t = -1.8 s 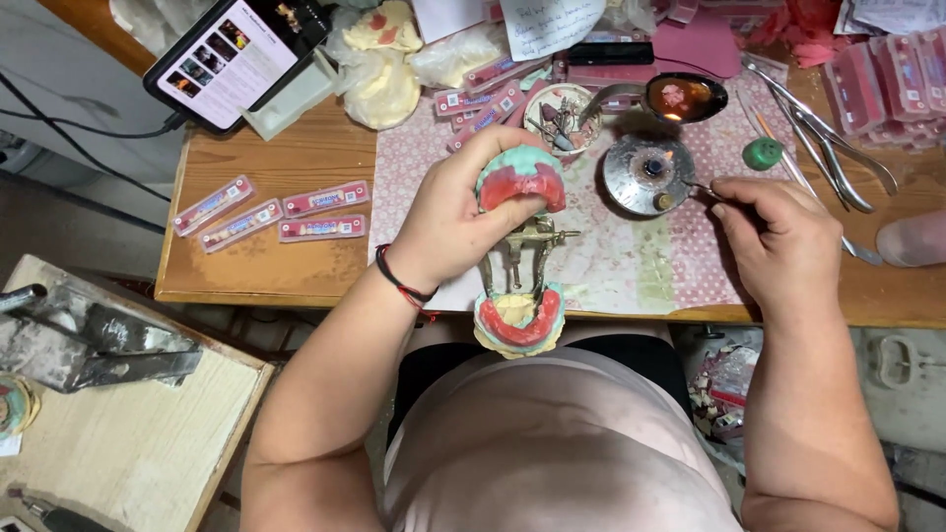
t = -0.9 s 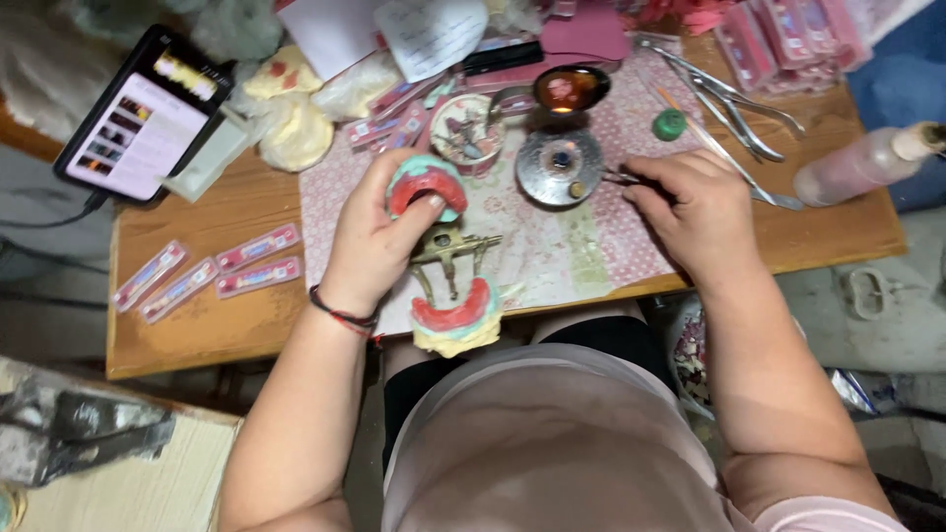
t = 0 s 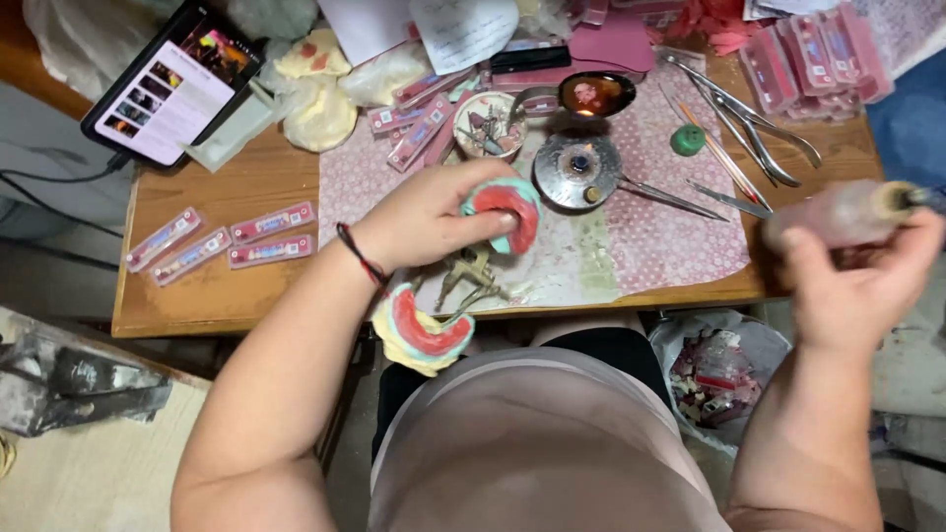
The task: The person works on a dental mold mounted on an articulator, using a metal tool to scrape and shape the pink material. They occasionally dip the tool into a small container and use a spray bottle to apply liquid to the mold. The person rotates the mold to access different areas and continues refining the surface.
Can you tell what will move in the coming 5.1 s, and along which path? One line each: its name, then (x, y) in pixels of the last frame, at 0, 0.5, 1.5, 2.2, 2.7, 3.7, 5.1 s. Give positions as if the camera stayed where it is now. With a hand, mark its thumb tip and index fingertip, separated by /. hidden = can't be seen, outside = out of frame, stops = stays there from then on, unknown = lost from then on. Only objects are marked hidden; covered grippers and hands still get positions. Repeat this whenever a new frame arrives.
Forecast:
articulator with dental molds and pink wax rims: (466, 270) (450, 276) (449, 277) (447, 278) (452, 278) (458, 272) (441, 277)
plastic squeeze bottle of pink liquid: (843, 216) (583, 264) (583, 267) (584, 264) (864, 216) (888, 222) (888, 222)
flat metal scalpel: (733, 201) (733, 201) (733, 201) (733, 201) (733, 201) (734, 188) (547, 231)
left hand: (512, 220)/(521, 187) (510, 237)/(524, 211) (507, 244)/(523, 209) (506, 240)/(518, 211) (503, 236)/(517, 203) (511, 233)/(523, 215) (504, 252)/(525, 237)
right hand: (789, 232)/(882, 203) (548, 299)/(584, 234) (556, 297)/(578, 243) (556, 294)/(580, 239) (823, 226)/(901, 199) (743, 212)/(745, 197) (563, 253)/(610, 248)

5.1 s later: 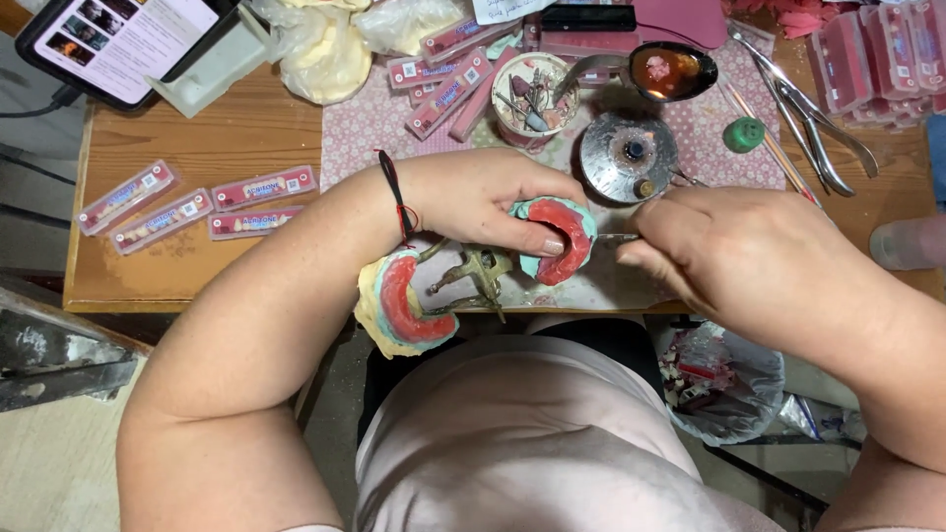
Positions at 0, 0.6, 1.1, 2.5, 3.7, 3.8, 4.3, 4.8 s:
flat metal scalpel: (627, 236) (603, 229) (597, 226) (592, 231) (593, 239) (592, 240) (797, 330) (923, 385)
right hand: (626, 257)/(677, 255) (586, 256)/(678, 233) (581, 251)/(682, 230) (597, 255)/(674, 235) (601, 266)/(662, 273) (597, 267)/(657, 276) (690, 261)/(725, 288) (930, 374)/(910, 389)

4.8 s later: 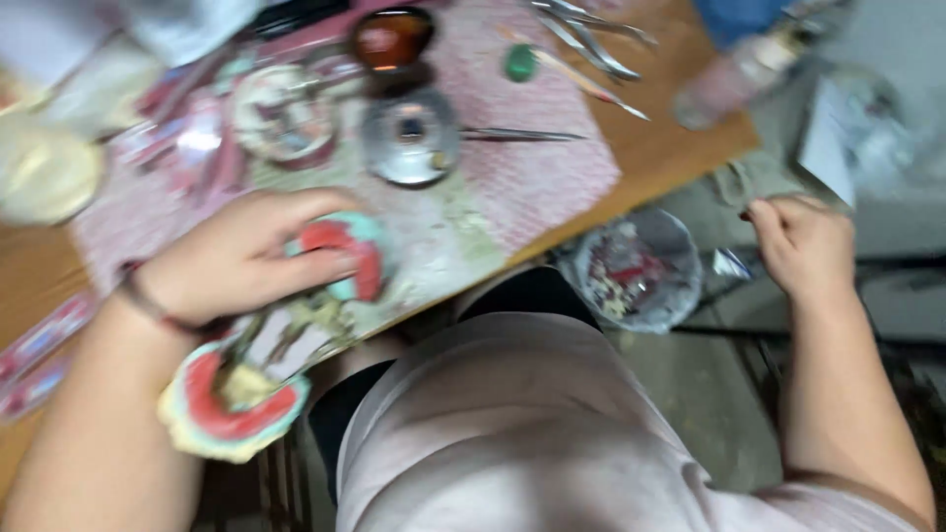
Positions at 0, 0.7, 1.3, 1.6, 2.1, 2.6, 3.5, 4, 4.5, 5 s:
plastic squeeze bottle of pink liquid: (735, 80) (735, 80) (735, 80) (721, 73) (554, 195) (466, 253) (656, 109) (704, 71) (655, 101) (655, 101)
flat metal scalpel: (748, 216) (764, 218) (571, 182) (579, 169) (579, 169) (579, 169) (579, 169) (579, 169) (564, 179) (411, 236)
left hand: (353, 264)/(374, 230) (332, 268)/(352, 221) (355, 265)/(366, 244) (354, 263)/(369, 243) (347, 266)/(371, 209) (349, 271)/(365, 233) (347, 266)/(371, 211) (350, 259)/(358, 237) (341, 261)/(368, 209) (339, 267)/(364, 215)
right hand: (755, 200)/(750, 218) (763, 234)/(754, 225) (572, 175)/(558, 170) (708, 101)/(788, 61) (523, 253)/(548, 173) (439, 305)/(438, 229) (633, 142)/(688, 86) (699, 93)/(768, 44) (603, 181)/(577, 168) (487, 207)/(439, 219)

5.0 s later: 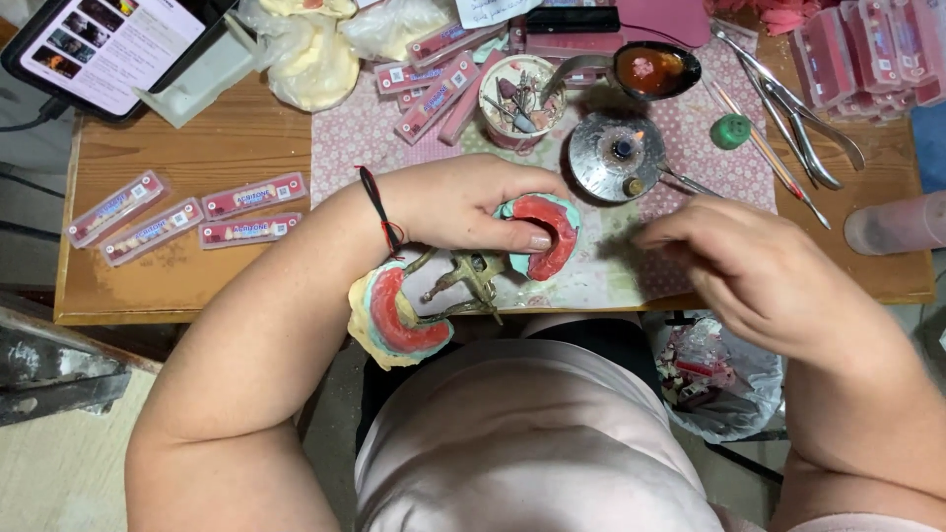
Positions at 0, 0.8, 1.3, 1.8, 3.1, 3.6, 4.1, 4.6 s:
flat metal scalpel: (653, 247) (582, 237) (581, 236) (581, 236) (581, 227) (581, 230) (582, 236) (583, 240)
left hand: (542, 244)/(573, 210) (543, 253)/(557, 237) (542, 251)/(556, 237) (542, 250)/(552, 235) stops
right hand: (700, 251)/(647, 242) (571, 274)/(626, 249) (577, 268)/(633, 250) (581, 263)/(640, 250) (571, 258)/(651, 229) (578, 251)/(644, 225) (584, 267)/(654, 252) (582, 263)/(626, 268)

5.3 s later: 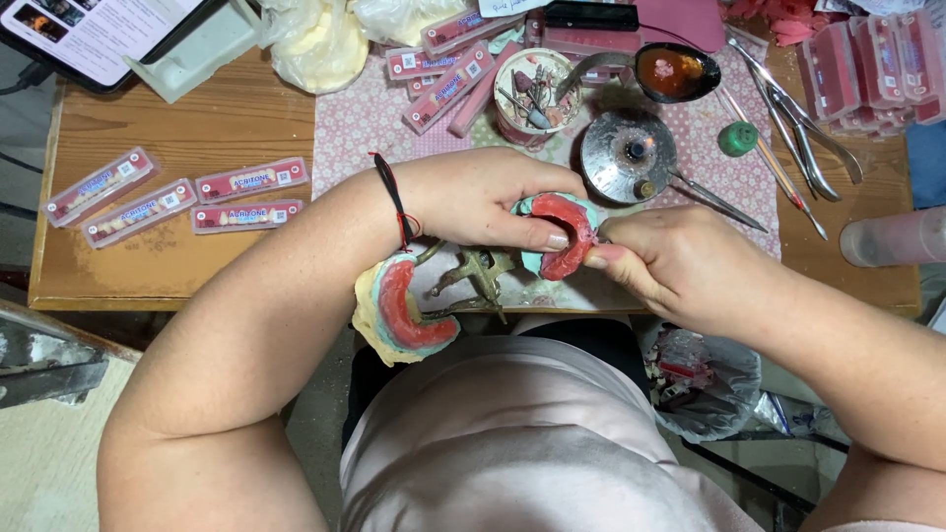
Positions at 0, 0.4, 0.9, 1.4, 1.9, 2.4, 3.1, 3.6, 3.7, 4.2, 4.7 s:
articulator with dental molds and pink wax rims: (473, 273) (473, 273) (489, 278) (525, 221) (519, 219) (507, 204) (508, 215) (521, 220) (521, 222) (519, 219) (527, 220)
flat metal scalpel: (599, 239) (622, 242) (838, 355) (811, 449) (861, 329) (728, 166) (761, 187) stops
left hand: (566, 242)/(605, 204) (565, 242)/(604, 203) (564, 247)/(587, 217) (547, 136)/(533, 76) (516, 134)/(497, 94) (496, 138)/(482, 83) (500, 184)/(493, 129) (517, 212)/(496, 110) (500, 216)/(491, 108) (497, 210)/(499, 120) (503, 210)/(498, 125)
right hand: (587, 249)/(630, 271) (619, 240)/(652, 271) (877, 351)/(840, 364) (794, 431)/(797, 475) (868, 345)/(879, 328) (771, 170)/(743, 156) (788, 320)/(859, 269) (815, 297)/(834, 311) (746, 274)/(758, 264) (584, 309)/(651, 216) (724, 315)/(833, 274)

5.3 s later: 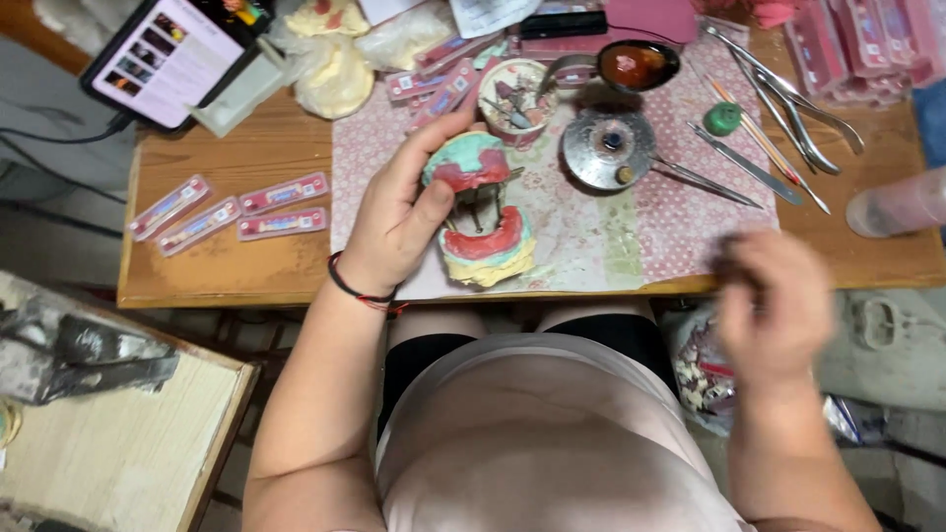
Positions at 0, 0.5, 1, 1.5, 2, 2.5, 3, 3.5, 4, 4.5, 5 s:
articulator with dental molds and pink wax rims: (479, 207) (481, 223) (491, 232) (483, 231) (479, 230) (479, 233) stops
left hand: (446, 187)/(463, 118) (452, 207)/(478, 150) (460, 234)/(495, 182) (455, 232)/(488, 181) (454, 228)/(485, 179) (455, 224)/(489, 176) (461, 224)/(492, 180) (464, 234)/(499, 185) (471, 229)/(498, 184) stops
right hand: (748, 267)/(736, 252) (504, 292)/(533, 169) (508, 302)/(537, 189) (504, 303)/(534, 209) (505, 293)/(524, 253) (512, 326)/(532, 259) (502, 223)/(514, 210) (511, 230)/(521, 218) (507, 230)/(524, 223) stops

